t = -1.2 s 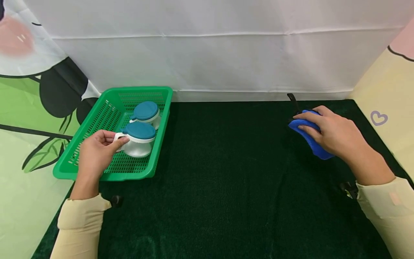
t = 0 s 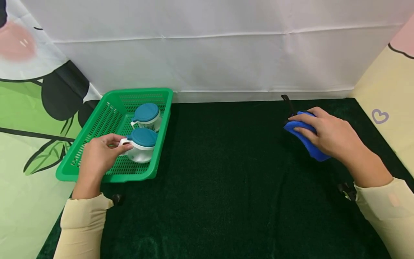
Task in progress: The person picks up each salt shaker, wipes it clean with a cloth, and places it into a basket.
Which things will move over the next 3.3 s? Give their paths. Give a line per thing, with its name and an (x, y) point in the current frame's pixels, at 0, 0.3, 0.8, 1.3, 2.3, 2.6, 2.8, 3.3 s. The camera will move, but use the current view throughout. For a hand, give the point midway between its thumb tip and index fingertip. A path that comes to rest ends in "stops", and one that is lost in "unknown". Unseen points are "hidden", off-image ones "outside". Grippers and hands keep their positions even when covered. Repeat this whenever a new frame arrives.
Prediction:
blue cleaning cloth: (307, 136) (309, 138) (317, 142) (322, 147) (329, 153) (335, 157) (339, 161) hidden
left hand: (125, 144) (125, 150) (124, 154) (120, 153) (135, 117) (145, 115) (148, 115) unknown
right hand: (287, 124) (289, 125) (296, 129) (301, 134) (308, 138) (313, 142) (316, 146) unknown

